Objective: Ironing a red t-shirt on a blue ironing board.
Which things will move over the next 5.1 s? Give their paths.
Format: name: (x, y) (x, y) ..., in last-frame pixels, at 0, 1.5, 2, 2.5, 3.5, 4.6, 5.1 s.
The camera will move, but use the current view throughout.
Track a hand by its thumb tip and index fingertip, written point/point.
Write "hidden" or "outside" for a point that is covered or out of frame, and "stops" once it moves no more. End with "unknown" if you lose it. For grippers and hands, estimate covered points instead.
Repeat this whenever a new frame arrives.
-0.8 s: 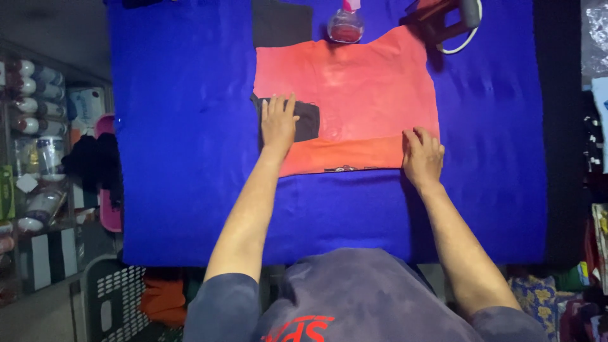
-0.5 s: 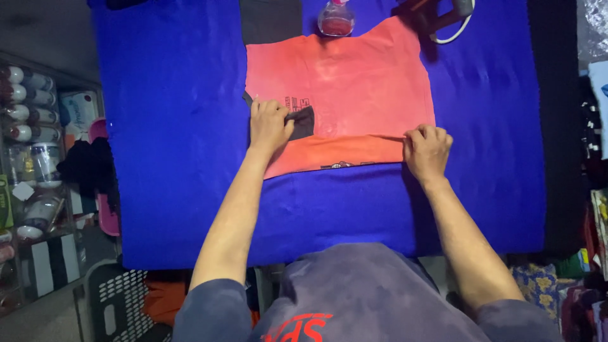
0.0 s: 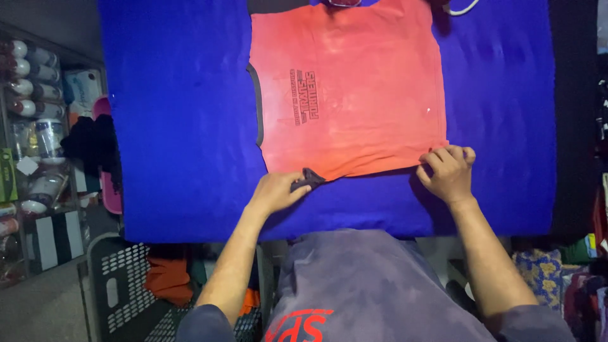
red t-shirt with black sleeves: (350, 93) (345, 103) (342, 99) (342, 99) (342, 104) (337, 94) (337, 94)
clothes iron with white cord: (447, 4) (447, 4) (447, 4) outside (384, 110) (380, 104) (361, 59)
spray bottle with pink nozzle: (343, 2) (343, 2) (343, 2) (343, 2) (343, 2) (343, 2) outside
left hand: (309, 189)/(302, 182) (332, 149)/(321, 127) (340, 125)/(325, 97) (341, 127)/(326, 99) (309, 65)/(300, 40) (322, 31)/outside (332, 1)/outside
right hand: (419, 165)/(424, 161) (398, 150)/(415, 133) (432, 21)/(473, 3) outside (399, 2)/outside (356, 113)/(370, 97) (354, 49)/(358, 43)

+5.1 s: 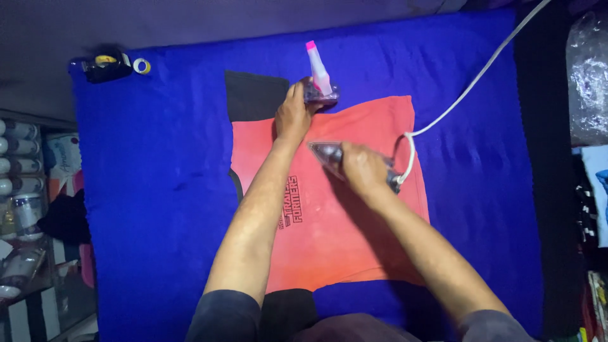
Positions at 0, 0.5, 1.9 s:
clothes iron with white cord: (353, 165) (364, 162) (409, 145)
left hand: (320, 104)/(306, 78) (299, 117)/(294, 113) (319, 157)/(305, 124)
right hand: (346, 157)/(350, 151) (344, 156)/(358, 149) (389, 137)/(408, 127)

